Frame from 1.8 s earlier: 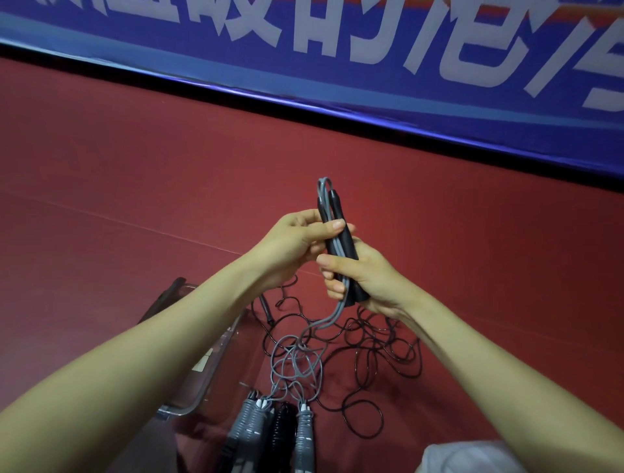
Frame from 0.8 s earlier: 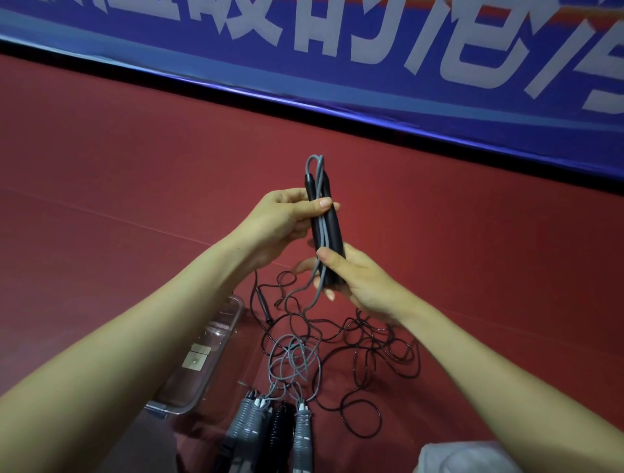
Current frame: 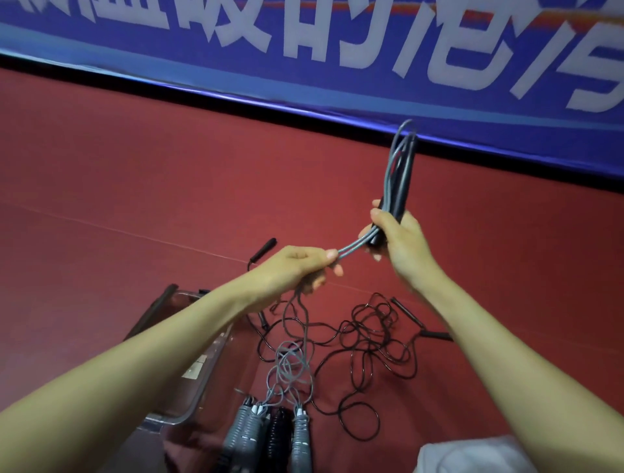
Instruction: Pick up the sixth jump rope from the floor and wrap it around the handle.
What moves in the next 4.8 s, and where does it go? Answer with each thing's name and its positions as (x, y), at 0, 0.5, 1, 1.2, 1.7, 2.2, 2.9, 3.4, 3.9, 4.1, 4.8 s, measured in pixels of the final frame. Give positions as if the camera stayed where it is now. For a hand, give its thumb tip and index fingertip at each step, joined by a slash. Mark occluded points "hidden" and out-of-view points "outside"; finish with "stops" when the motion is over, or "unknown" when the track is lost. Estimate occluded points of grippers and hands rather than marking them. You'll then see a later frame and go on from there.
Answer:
gray jump rope with black handles: (394, 193) (306, 286) (338, 272) (338, 252) (333, 239) (340, 222) (304, 321) (334, 271) (346, 232) (343, 232) (351, 235)
left hand: (335, 251)/(340, 277) (301, 286)/(303, 285) (342, 289)/(332, 288) (350, 279)/(344, 292) (336, 273)/(334, 273) (333, 262)/(317, 276) (308, 298)/(316, 285) (308, 257)/(302, 260) (335, 268)/(331, 265) (334, 268)/(320, 269) (330, 247)/(333, 240)
right hand: (370, 211)/(370, 206) (314, 324)/(314, 305) (347, 287)/(354, 257) (351, 269)/(355, 244) (334, 276)/(331, 252) (349, 217)/(333, 243) (299, 339)/(318, 323) (333, 277)/(347, 256) (344, 244)/(357, 223) (339, 253)/(345, 235) (339, 250)/(354, 241)

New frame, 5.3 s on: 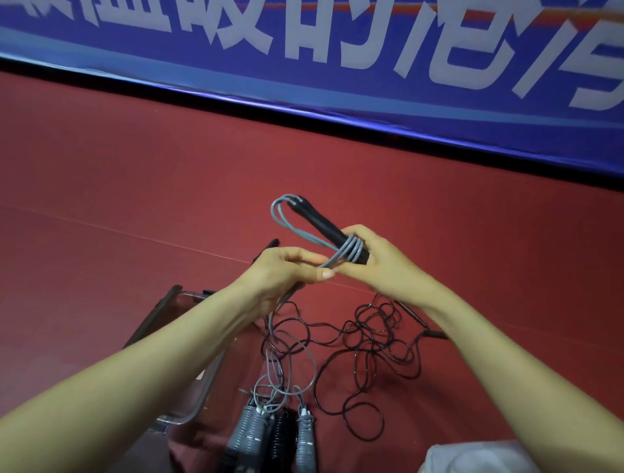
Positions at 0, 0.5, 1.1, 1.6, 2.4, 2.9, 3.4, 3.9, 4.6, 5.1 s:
gray jump rope with black handles: (339, 239) (337, 239) (323, 272) (353, 270) (360, 223) (344, 237) (357, 231) (315, 306) (371, 223) (367, 214)
left hand: (333, 281)/(328, 267) (344, 284)/(321, 271) (313, 268)/(318, 268) (339, 269)/(337, 274) (329, 254)/(326, 260) (330, 253)/(325, 271) (323, 250)/(318, 276) (304, 290)/(300, 286) (324, 267)/(325, 265) (330, 250)/(334, 259)
right hand: (332, 265)/(332, 242) (344, 227)/(325, 249) (331, 259)/(304, 295) (346, 279)/(348, 252) (353, 238)/(354, 209) (328, 266)/(338, 243) (365, 218)/(344, 247) (314, 300)/(317, 299) (364, 232)/(370, 190) (357, 234)/(359, 205)

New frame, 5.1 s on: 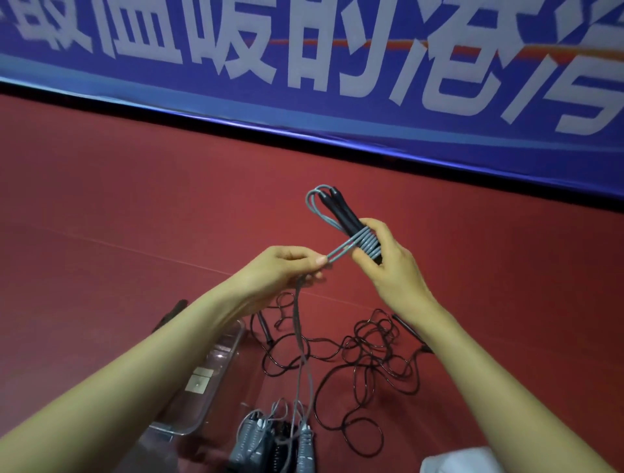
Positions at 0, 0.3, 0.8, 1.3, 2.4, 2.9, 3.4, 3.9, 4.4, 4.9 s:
gray jump rope with black handles: (360, 232) (346, 242) (343, 254) (337, 300) (342, 261) (348, 263) (326, 326) (352, 264) (348, 261) (340, 268)
left hand: (328, 263)/(331, 271) (327, 260)/(329, 272) (314, 270)/(308, 280) (327, 293)/(313, 296) (329, 272)/(334, 268) (319, 266)/(319, 297) (306, 306)/(301, 305) (330, 282)/(335, 286) (322, 276)/(316, 282) (324, 265)/(333, 260)
right hand: (351, 249)/(353, 224) (338, 249)/(334, 254) (354, 238)/(324, 261) (327, 307)/(330, 283) (333, 259)/(333, 252) (350, 243)/(339, 263) (310, 315)/(321, 333) (338, 268)/(347, 231) (334, 268)/(345, 235) (338, 251)/(329, 266)

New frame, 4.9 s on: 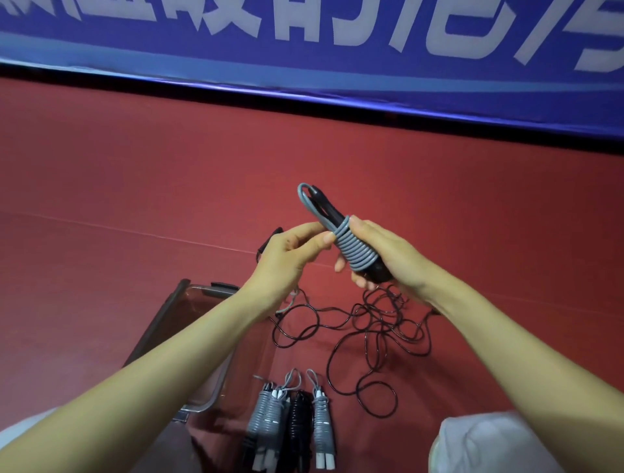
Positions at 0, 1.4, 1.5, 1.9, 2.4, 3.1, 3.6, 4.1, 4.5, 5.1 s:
gray jump rope with black handles: (349, 237) (358, 246) (364, 235) (364, 227) (363, 230) (354, 246) (367, 236) (342, 283) (362, 236) (370, 226)
left hand: (331, 235)/(341, 228) (339, 246)/(340, 262) (340, 252)/(352, 277) (334, 238)/(339, 254) (328, 243)/(322, 253) (336, 247)/(342, 225) (317, 240)/(328, 246) (324, 275)/(321, 271) (337, 254)/(335, 255) (329, 234)/(342, 231)
right hand: (347, 218)/(337, 236) (340, 249)/(341, 212) (347, 236)/(348, 198) (345, 233)/(361, 199) (344, 233)/(354, 195) (346, 218)/(342, 240) (363, 205)/(347, 245) (322, 289)/(329, 274) (345, 238)/(349, 199) (351, 225)/(351, 205)

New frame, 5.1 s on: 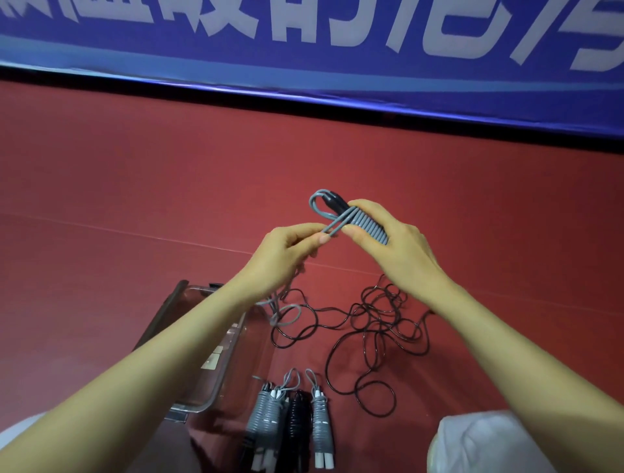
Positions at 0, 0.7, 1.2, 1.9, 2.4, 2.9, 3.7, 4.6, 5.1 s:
gray jump rope with black handles: (366, 225) (352, 251) (363, 246) (347, 292) (371, 232) (362, 238) (357, 263) (351, 309) (363, 241)
left hand: (325, 233)/(338, 231) (330, 241)/(341, 223) (329, 243)/(341, 243) (321, 274)/(316, 275) (341, 259)/(348, 257) (333, 248)/(331, 250) (335, 262)/(345, 259) (314, 276)/(311, 273) (333, 246)/(332, 248)
right hand: (347, 225)/(347, 205) (342, 220)/(329, 243) (353, 212)/(352, 190) (317, 299)/(340, 289) (350, 229)/(375, 191) (341, 235)/(370, 209) (336, 233)/(351, 249) (313, 301)/(344, 307) (340, 240)/(368, 202)

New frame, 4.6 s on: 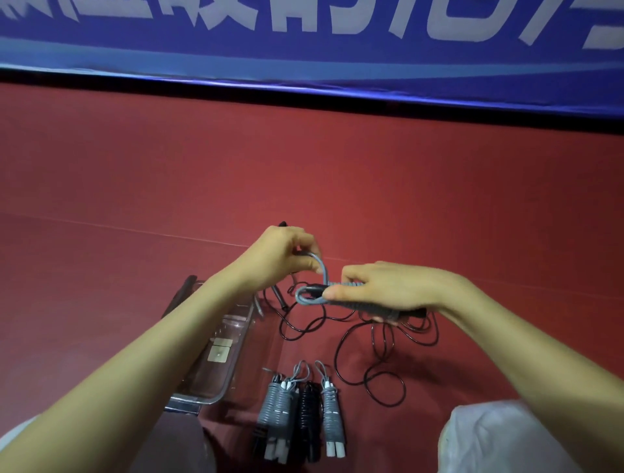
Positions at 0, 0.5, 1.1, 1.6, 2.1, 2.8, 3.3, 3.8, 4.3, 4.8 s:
gray jump rope with black handles: (359, 300) (370, 231) (365, 250) (383, 239) (363, 275) (370, 230) (362, 228) (352, 231) (329, 252) (318, 259)
left hand: (321, 268)/(318, 266) (339, 238)/(339, 240) (344, 241)/(345, 231) (329, 228)/(341, 245) (319, 252)/(313, 256) (339, 241)/(337, 240) (337, 234)/(331, 229) (324, 231)/(330, 227) (321, 210)/(322, 212) (322, 217)/(329, 216)
right hand: (321, 293)/(352, 299) (346, 231)/(374, 192) (346, 220)/(354, 228) (363, 194)/(364, 220) (324, 251)/(341, 264) (344, 226)/(371, 207) (340, 223)/(356, 211) (332, 230)/(360, 208) (329, 225)/(354, 208) (338, 235)/(333, 227)

